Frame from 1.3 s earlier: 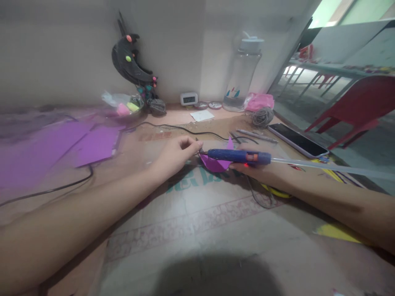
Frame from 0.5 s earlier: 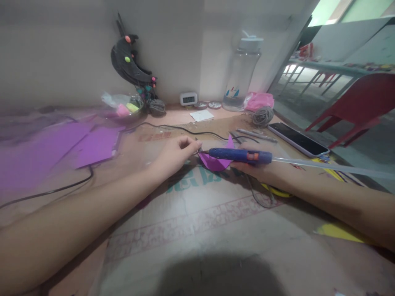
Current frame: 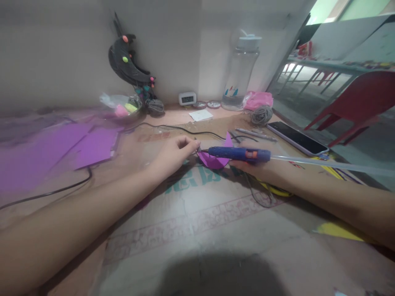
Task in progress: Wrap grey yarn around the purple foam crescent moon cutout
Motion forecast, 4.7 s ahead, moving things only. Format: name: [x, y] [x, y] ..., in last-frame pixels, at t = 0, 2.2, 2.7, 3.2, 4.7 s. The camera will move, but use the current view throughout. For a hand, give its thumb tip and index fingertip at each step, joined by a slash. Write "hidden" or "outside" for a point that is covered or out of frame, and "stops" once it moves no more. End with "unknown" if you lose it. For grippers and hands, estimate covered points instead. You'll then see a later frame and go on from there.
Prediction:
blue hot glue gun: [239, 154] [217, 102] stops
purple foam crescent moon: [217, 163] [223, 144] [223, 147] [225, 145] [227, 158]
grey yarn strand: [253, 193] [251, 188] [251, 188] [255, 199] [249, 144]

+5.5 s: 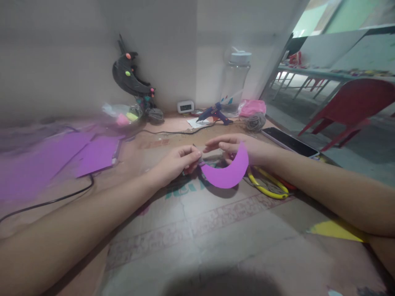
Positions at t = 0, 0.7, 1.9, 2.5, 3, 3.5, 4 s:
purple foam crescent moon: [232, 175] [230, 174] [234, 152] [224, 138] [227, 135] [227, 136] [229, 133]
left hand: [204, 153]/[196, 163] [203, 154]/[197, 163] [208, 161]/[199, 171] [200, 150]/[198, 149] [203, 159]/[202, 153] [201, 161]/[202, 157] [199, 148]/[198, 155]
right hand: [217, 146]/[207, 146] [210, 163]/[213, 163] [209, 156]/[214, 157] [213, 147]/[225, 162] [215, 147]/[225, 164] [214, 149]/[224, 166] [212, 153]/[218, 163]

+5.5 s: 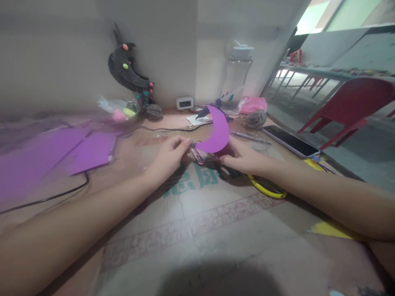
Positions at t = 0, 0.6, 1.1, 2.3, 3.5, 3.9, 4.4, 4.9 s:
purple foam crescent moon: [220, 133] [226, 135] [224, 136] [224, 137] [228, 129] [228, 131] [210, 122] [213, 124]
grey yarn strand: [194, 146] [203, 150] [204, 151] [206, 159] [204, 145] [204, 148] [193, 141] [196, 143]
pink thread snips: [197, 157] [197, 157] [197, 157] [197, 157] [197, 157] [197, 157] [194, 152] [207, 159]
left hand: [192, 140]/[188, 152] [203, 156]/[203, 150] [199, 157]/[203, 156] [202, 154]/[207, 155] [199, 142]/[199, 148] [200, 146]/[199, 156] [190, 137]/[189, 149] [195, 141]/[192, 153]
right hand: [216, 159]/[206, 145] [216, 152]/[222, 163] [214, 156]/[217, 162] [215, 154]/[220, 162] [217, 146]/[227, 159] [216, 148]/[227, 162] [207, 188]/[195, 176] [210, 164]/[200, 161]

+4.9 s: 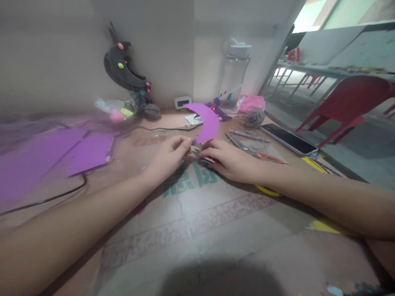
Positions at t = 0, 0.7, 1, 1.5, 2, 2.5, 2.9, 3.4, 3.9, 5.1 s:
grey yarn strand: [194, 142] [195, 142] [197, 144] [199, 145] [199, 146] [200, 146] [198, 145] [198, 145] [201, 150] [205, 147]
pink thread snips: [205, 158] [202, 152] [209, 147] [211, 147] [211, 148] [209, 148] [209, 147] [210, 151] [211, 184] [211, 184]
left hand: [193, 140]/[190, 152] [193, 141]/[191, 152] [195, 144]/[194, 152] [198, 146]/[196, 156] [200, 146]/[196, 157] [200, 146]/[196, 157] [196, 145]/[195, 154] [196, 144]/[195, 153] [190, 139]/[192, 148] [199, 145]/[198, 153]
right hand: [209, 163]/[198, 161] [217, 158]/[200, 154] [212, 154]/[208, 141] [211, 151]/[208, 142] [212, 152]/[207, 144] [212, 151]/[208, 142] [211, 152]/[207, 142] [210, 161]/[203, 150] [209, 152]/[212, 156] [214, 144]/[216, 150]

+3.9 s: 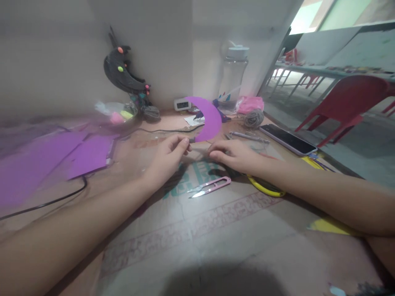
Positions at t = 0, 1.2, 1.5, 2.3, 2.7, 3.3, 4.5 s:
purple foam crescent moon: [212, 119] [217, 124] [207, 123] [211, 123] [211, 120] [209, 123] [206, 127]
grey yarn strand: [201, 151] [205, 148] [197, 145] [200, 143] [200, 143] [200, 143] [201, 146]
pink thread snips: [211, 186] [211, 186] [210, 189] [209, 149] stops
left hand: [190, 140]/[192, 150] [199, 147]/[198, 154] [194, 142]/[192, 151] [196, 146]/[193, 153] stops
right hand: [209, 153]/[212, 158] [213, 145]/[215, 151] [217, 206]/[209, 188] [212, 155]/[208, 148] [213, 149]/[211, 150] [213, 148]/[210, 147] [213, 150]/[207, 148]

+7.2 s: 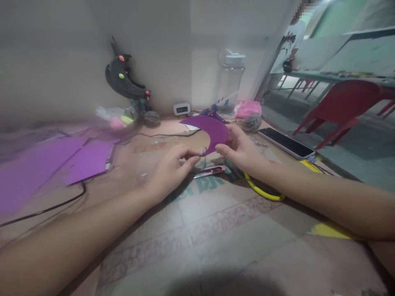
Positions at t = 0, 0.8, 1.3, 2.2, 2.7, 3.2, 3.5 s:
blue hot glue gun: [210, 113] [210, 113] [210, 113] [210, 112] [216, 107] [240, 142] [238, 151]
purple foam crescent moon: [217, 131] [204, 185] [202, 175] [202, 180] [202, 181] [201, 182] [201, 184]
grey yarn strand: [204, 152] [203, 158] [202, 151] [205, 178] stops
left hand: [197, 157]/[199, 158] [198, 151]/[197, 159] [193, 146]/[191, 157] [197, 150]/[194, 161] [197, 150]/[194, 161] [197, 153]/[193, 162] [196, 153]/[192, 163]
right hand: [213, 147]/[213, 137] [213, 163]/[209, 167] [212, 149]/[211, 153] [217, 123]/[218, 112] [214, 116]/[212, 113] [231, 153]/[231, 152] [227, 162]/[227, 161]

